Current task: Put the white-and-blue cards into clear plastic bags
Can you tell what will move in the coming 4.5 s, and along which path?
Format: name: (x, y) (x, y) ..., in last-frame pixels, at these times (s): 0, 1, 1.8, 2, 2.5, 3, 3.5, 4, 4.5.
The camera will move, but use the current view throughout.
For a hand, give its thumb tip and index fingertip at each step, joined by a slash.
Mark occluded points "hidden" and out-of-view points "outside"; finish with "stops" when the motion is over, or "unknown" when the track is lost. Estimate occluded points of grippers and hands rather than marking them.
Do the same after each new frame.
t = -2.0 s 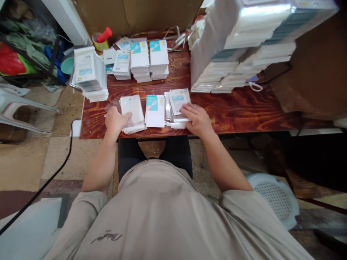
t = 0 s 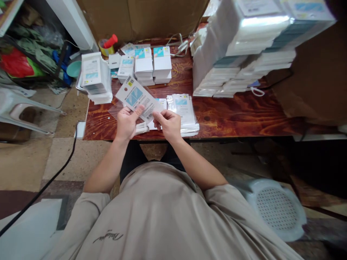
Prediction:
white-and-blue card: (138, 99) (184, 104) (184, 106) (184, 106) (184, 106) (184, 106) (184, 106) (184, 106) hidden
clear plastic bag: (138, 99) (184, 104) (184, 106) (184, 106) (184, 106) (184, 106) (184, 106) (184, 106) hidden
white-and-blue card: hidden (157, 115) (158, 111) (146, 67) (155, 106) (159, 112) (160, 115) (140, 111) (187, 109)
clear plastic bag: hidden (133, 113) (130, 112) (121, 108) (122, 103) (125, 102) (127, 102) (140, 110) (187, 109)
left hand: (143, 105)/(140, 103) (133, 116)/(123, 114) (125, 112)/(125, 113) (126, 111)/(127, 114) (125, 109)/(123, 110) (127, 103)/(125, 108) (141, 104)/(138, 108) (153, 117)/(151, 114) (131, 118)/(123, 115)
right hand: (153, 111)/(159, 120) (192, 118)/(199, 113) (164, 122)/(160, 123) (153, 79)/(149, 76) (147, 106)/(153, 103) (166, 121)/(160, 120) (173, 117)/(172, 121) (158, 121)/(164, 120) (187, 112)/(192, 106)

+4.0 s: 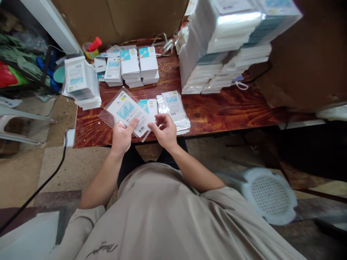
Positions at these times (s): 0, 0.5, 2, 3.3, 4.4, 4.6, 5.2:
white-and-blue card: (129, 113) (176, 107) (173, 103) hidden hidden hidden hidden
clear plastic bag: (128, 113) (176, 108) (173, 103) hidden hidden hidden hidden
white-and-blue card: hidden (148, 115) (149, 115) (174, 105) stops
clear plastic bag: hidden (123, 115) (117, 102) (174, 105) stops
white-and-blue card: hidden hidden hidden (148, 115) (143, 125) (145, 115) (128, 122)
clear plastic bag: hidden hidden hidden (123, 116) (110, 104) (110, 108) (129, 122)
left hand: (141, 119)/(140, 116) (122, 121)/(113, 118) (128, 112)/(127, 115) (123, 120)/(115, 118) (119, 106)/(118, 112) (127, 110)/(126, 113) (140, 130)/(139, 129)
right hand: (147, 122)/(153, 120) (177, 110)/(181, 105) (163, 111)/(165, 117) (174, 111)/(177, 107) (157, 121)/(159, 124) (158, 117)/(159, 121) (142, 132)/(149, 125)

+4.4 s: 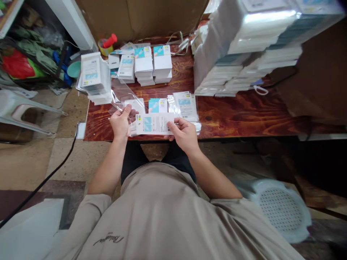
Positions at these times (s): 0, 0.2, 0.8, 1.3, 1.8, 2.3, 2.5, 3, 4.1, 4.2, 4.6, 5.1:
white-and-blue card: (155, 123) (158, 113) (143, 119) (190, 107) (189, 106) (189, 106) (189, 106) (189, 106) (189, 106) hidden hidden hidden
clear plastic bag: (127, 100) (127, 104) (146, 119) (190, 107) (189, 106) (189, 106) (189, 106) (189, 106) (189, 106) hidden hidden hidden
white-and-blue card: hidden hidden (161, 110) (161, 110) (158, 115) (159, 115) (158, 116) (170, 104) (169, 105) (185, 105) (188, 106) (188, 106)
clear plastic bag: hidden hidden hidden (135, 110) (125, 101) (124, 97) (124, 97) (121, 97) (169, 105) (185, 105) (188, 106) (188, 106)
white-and-blue card: hidden hidden hidden hidden hidden hidden hidden hidden hidden (158, 117) (157, 117) (166, 117)
clear plastic bag: hidden hidden hidden hidden hidden hidden hidden hidden hidden (135, 113) (132, 110) (126, 96)
left hand: (131, 102)/(129, 109) (139, 107)/(138, 111) (152, 128)/(149, 127) (132, 117)/(125, 114) (130, 107)/(126, 107) (128, 100)/(127, 106) (127, 100)/(127, 106) (124, 99)/(125, 104) (148, 115)/(147, 120) (139, 114)/(131, 112) (129, 115)/(126, 116) (131, 103)/(129, 107)
right hand: (169, 120)/(170, 124) (171, 117)/(170, 121) (153, 130)/(160, 124) (180, 117)/(186, 109) (160, 129)/(161, 129) (161, 130)/(163, 131) (164, 130)/(164, 131) (179, 108)/(178, 113) (180, 117)/(184, 111) (192, 113)/(198, 109) (159, 134)/(158, 128) (180, 115)/(179, 121)

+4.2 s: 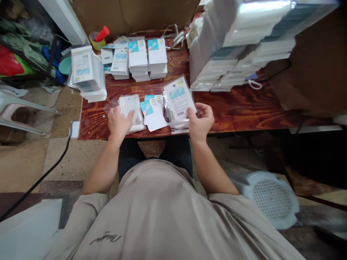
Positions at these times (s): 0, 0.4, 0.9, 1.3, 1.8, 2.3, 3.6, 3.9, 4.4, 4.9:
white-and-blue card: (153, 114) (152, 114) (161, 113) (156, 119) (141, 118) (184, 103) (186, 103) (186, 103) hidden hidden
clear plastic bag: (130, 110) (127, 107) (119, 93) (122, 101) (142, 118) (184, 103) (186, 103) (186, 103) hidden hidden
white-and-blue card: hidden hidden hidden hidden hidden (152, 115) (143, 118) (142, 119) (184, 101) (181, 101)
clear plastic bag: hidden hidden hidden hidden hidden (129, 110) (118, 103) (142, 119) (184, 101) (181, 101)
clear plastic bag: hidden hidden hidden hidden hidden hidden hidden hidden (131, 109) (124, 104)
left hand: (134, 111)/(126, 110) (124, 112)/(121, 113) (125, 100)/(123, 105) (137, 109)/(134, 112) (149, 127)/(148, 124) (129, 116)/(119, 111) (136, 113)/(135, 111) (149, 128)/(149, 128) (129, 116)/(122, 113) unknown
right hand: (187, 108)/(193, 105) (154, 131)/(153, 125) (175, 110)/(174, 117) (169, 117)/(168, 125) (153, 132)/(158, 120) (186, 114)/(200, 108) (156, 127)/(155, 131) (157, 132)/(162, 117) (171, 117)/(175, 110) (152, 129)/(154, 125)

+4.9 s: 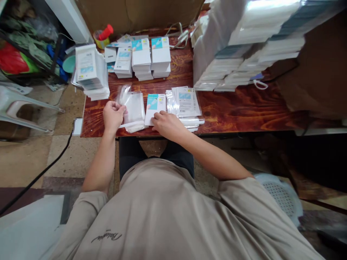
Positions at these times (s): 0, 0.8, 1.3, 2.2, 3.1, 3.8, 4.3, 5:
white-and-blue card: (156, 108) (164, 103) (152, 105) (168, 97) (181, 100) (181, 100) (181, 100) hidden
clear plastic bag: (127, 102) (112, 90) (121, 96) (168, 97) (181, 100) (181, 100) (181, 100) hidden
white-and-blue card: hidden hidden hidden hidden (155, 109) (157, 108) (145, 108) (184, 103)
clear plastic bag: hidden hidden hidden (132, 107) (129, 104) (124, 97) (145, 108) (184, 103)
right hand: (154, 128)/(156, 124) (168, 112)/(167, 115) (171, 104)/(169, 111) (183, 104)/(187, 100) (154, 128)/(156, 126) (174, 109)/(171, 116) (163, 116)/(166, 106) (149, 130)/(151, 126)

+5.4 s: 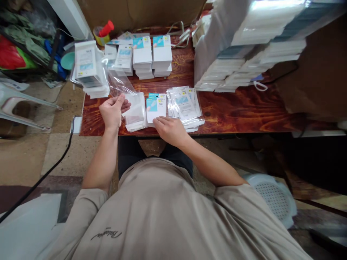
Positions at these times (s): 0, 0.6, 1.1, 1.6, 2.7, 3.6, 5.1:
white-and-blue card: (156, 109) (157, 116) (147, 113) (185, 91) (184, 99) (184, 99) hidden
clear plastic bag: (119, 85) (125, 93) (121, 101) (185, 91) (184, 99) (184, 99) hidden
white-and-blue card: hidden hidden hidden (156, 110) (165, 114) (158, 110) (189, 105)
clear plastic bag: hidden hidden hidden (132, 107) (121, 91) (119, 95) (189, 105)
left hand: (124, 92)/(123, 99) (136, 102)/(135, 107) (143, 116)/(142, 118) (142, 109)/(136, 109) (123, 96)/(120, 101) (133, 106)/(131, 112) (121, 99)/(123, 100)
right hand: (158, 124)/(156, 126) (173, 118)/(173, 121) (164, 119)/(166, 122) (181, 109)/(185, 111) (179, 112)/(176, 113) (176, 113)/(177, 117) (156, 126)/(154, 127)

